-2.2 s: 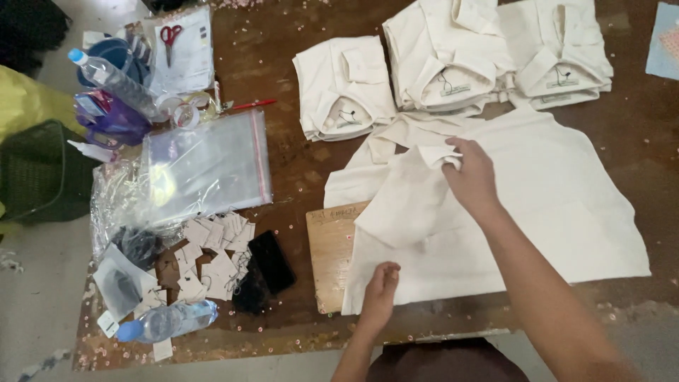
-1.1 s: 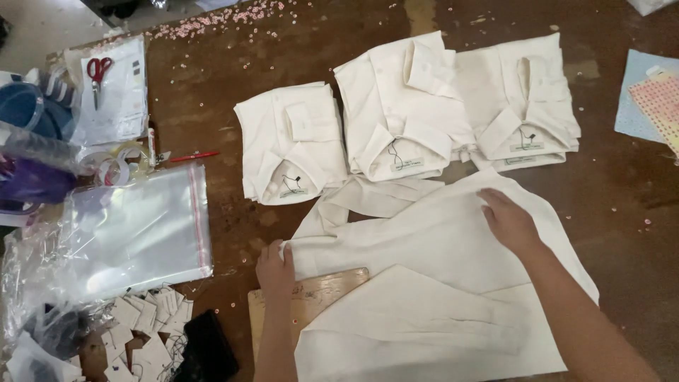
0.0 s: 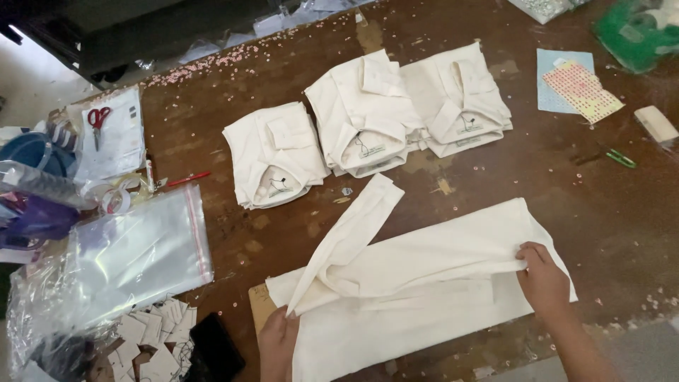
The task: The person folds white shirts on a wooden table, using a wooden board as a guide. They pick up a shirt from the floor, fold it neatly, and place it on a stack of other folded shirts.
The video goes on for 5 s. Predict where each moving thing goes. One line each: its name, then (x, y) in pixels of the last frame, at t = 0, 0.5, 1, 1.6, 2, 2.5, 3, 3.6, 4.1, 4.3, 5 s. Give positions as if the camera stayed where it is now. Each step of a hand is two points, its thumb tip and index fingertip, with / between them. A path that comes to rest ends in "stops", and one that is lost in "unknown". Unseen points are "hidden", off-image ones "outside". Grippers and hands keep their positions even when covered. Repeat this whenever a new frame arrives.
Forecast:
white long-sleeved shirt: (416, 289) (416, 287) (415, 281) (414, 277) (419, 290) (415, 308) (398, 322) (403, 304) (408, 303) (406, 304) (426, 288)
left hand: (293, 315)/(299, 317) (299, 320)/(302, 321) (307, 320)/(305, 323) (307, 324)/(303, 323) (308, 321)/(307, 328) (297, 322)/(302, 325) (279, 354)/(302, 338) (297, 352)/(293, 335) (307, 354)/(299, 342) (352, 336)/(341, 317) (571, 323)/(546, 285)
right hand: (525, 273)/(520, 261) (478, 289)/(477, 269) (394, 214)/(410, 204) (385, 201)/(389, 196) (418, 231)/(417, 229) outside (299, 246)/(314, 212) (366, 317)/(355, 319) (362, 344)/(363, 334) (365, 314)/(364, 296) (538, 237)/(537, 214)

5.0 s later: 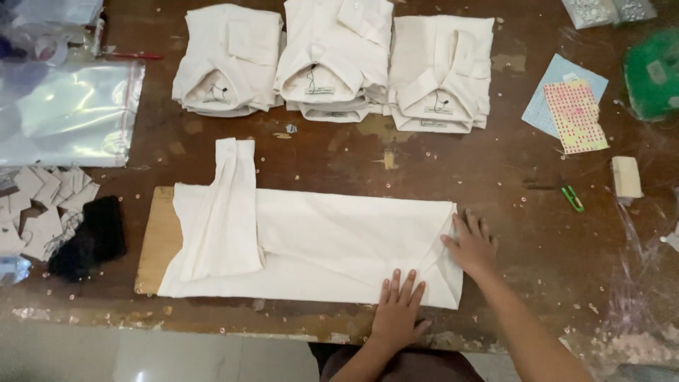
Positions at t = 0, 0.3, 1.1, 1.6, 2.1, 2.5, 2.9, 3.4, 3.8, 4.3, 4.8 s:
white long-sleeved shirt: (316, 244) (316, 243) (291, 242) (290, 239) (252, 240) (242, 242) (243, 240) (252, 238) (248, 238) (262, 225) (262, 225)
wooden folding board: (158, 240) (158, 240) (158, 240) (158, 240) (158, 240) (158, 240) (160, 216) (284, 282) (282, 296) (314, 247) (411, 225)
left hand: (431, 323)/(424, 281) (430, 324)/(418, 283) (350, 306)/(360, 301) (335, 309)/(324, 305) (162, 292)/(188, 279) (120, 295)/(132, 305) (102, 280)/(109, 283) (191, 333)/(193, 325) (178, 311)/(179, 305) (228, 293)/(242, 299) (243, 289)/(248, 298)
right hand: (443, 235)/(455, 215) (438, 227)/(453, 202) (363, 232)/(353, 226) (371, 257)/(360, 256) (159, 235)/(167, 240) (140, 202)/(150, 189) (171, 200)/(189, 188) (248, 222)/(233, 217) (233, 255)/(228, 239) (291, 272)/(294, 268) (447, 254)/(454, 248)

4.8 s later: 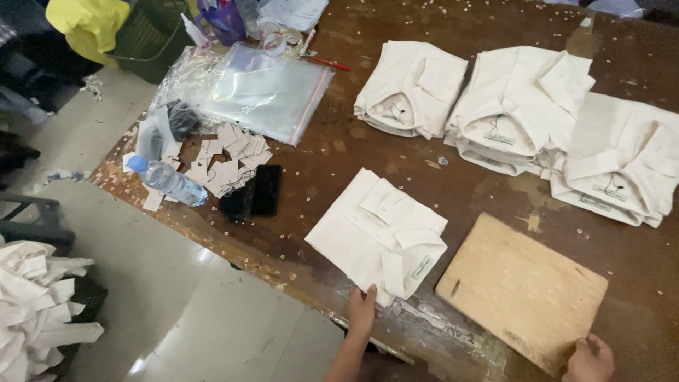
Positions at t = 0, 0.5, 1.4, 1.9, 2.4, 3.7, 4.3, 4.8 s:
white long-sleeved shirt: (378, 236) (365, 234) (342, 217) (345, 216) (345, 216) (347, 204) (353, 225) (352, 228)
wooden folding board: (522, 293) (538, 267) stops
paper hang tag with black string: hidden hidden hidden hidden (269, 156) (382, 279) hidden hidden
left hand: (372, 286)/(372, 295) (338, 277)/(341, 285) (242, 164)/(242, 166) (248, 150)/(250, 132) (263, 146)/(272, 151) (331, 251)/(343, 237) (336, 280)/(350, 266) (344, 265)/(356, 259)
right hand: (578, 340)/(586, 337) (391, 259)/(404, 233) (287, 211)/(300, 191) (290, 202)/(301, 185) (305, 221)/(315, 202) (382, 256)/(378, 261) (359, 273)/(355, 274) (352, 280)/(348, 281)

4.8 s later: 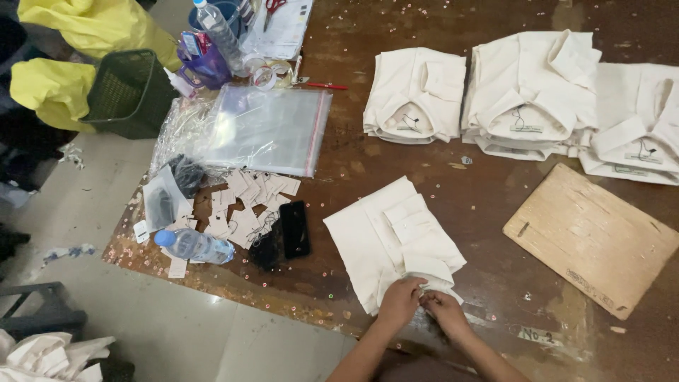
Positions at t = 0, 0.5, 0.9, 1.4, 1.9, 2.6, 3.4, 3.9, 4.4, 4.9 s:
left hand: (417, 290)/(427, 281) (417, 286)/(422, 282) (405, 271)/(406, 275) (392, 266)/(392, 259) (403, 271)/(394, 254) (416, 290)/(417, 266) (414, 290)/(419, 269) (414, 290)/(417, 269) (417, 289)/(418, 269) (406, 291)/(404, 271)
right hand: (426, 303)/(421, 304) (423, 295)/(425, 298) (433, 305)/(429, 296) (439, 307)/(433, 303) (435, 314)/(434, 306) (424, 291)/(421, 290) (422, 292)/(419, 293) (422, 292)/(419, 293) (423, 293)/(418, 290) (420, 317)/(427, 299)

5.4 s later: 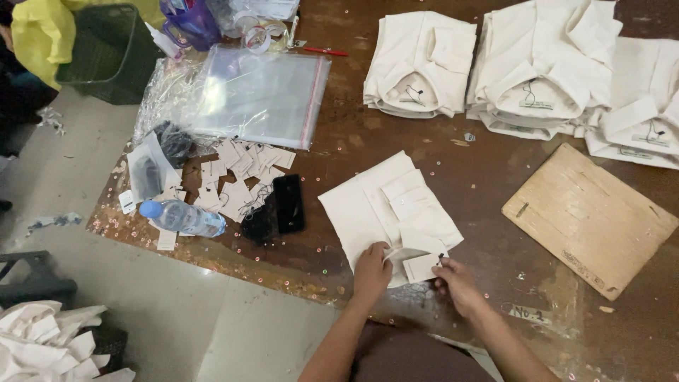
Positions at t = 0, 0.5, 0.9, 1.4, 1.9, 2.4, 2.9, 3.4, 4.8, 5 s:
white long-sleeved shirt: (390, 218) (392, 216) (392, 215) (405, 250) stops
left hand: (387, 263)/(389, 251) (397, 267)/(401, 251) (393, 271)/(400, 256) (408, 249)/(410, 245) (423, 244)/(423, 244) (419, 245)/(420, 248) (414, 246)/(413, 244) (416, 246)/(413, 244) (409, 251)/(408, 244) (401, 278)/(397, 257)
right hand: (433, 272)/(433, 263) (413, 256)/(414, 252) (433, 253)/(426, 238) (435, 250)/(431, 240) (441, 241)/(435, 234) (439, 240)/(434, 238) (438, 243)/(434, 242) (439, 243)/(434, 239) (441, 260)/(440, 248) (430, 283)/(428, 267)

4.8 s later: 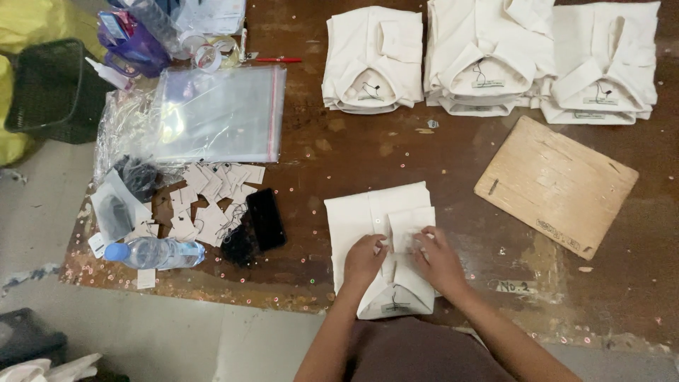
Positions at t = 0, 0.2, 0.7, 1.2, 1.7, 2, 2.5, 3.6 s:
white long-sleeved shirt: (382, 247) (384, 248) (380, 216) (388, 252) (399, 254) (446, 196) outside (498, 27)
left hand: (386, 247)/(385, 239) (382, 274)/(375, 254) (384, 248)/(372, 223) (357, 274)/(337, 267) (382, 280)/(355, 267) (428, 208)/(415, 193) (480, 1)/outside (440, 175)/(437, 160)
right hand: (418, 250)/(415, 238) (412, 274)/(408, 259) (410, 244)/(402, 228) (436, 259)/(447, 246) (438, 256)/(442, 244) (490, 189)/(489, 162) outside (530, 126)/(534, 113)

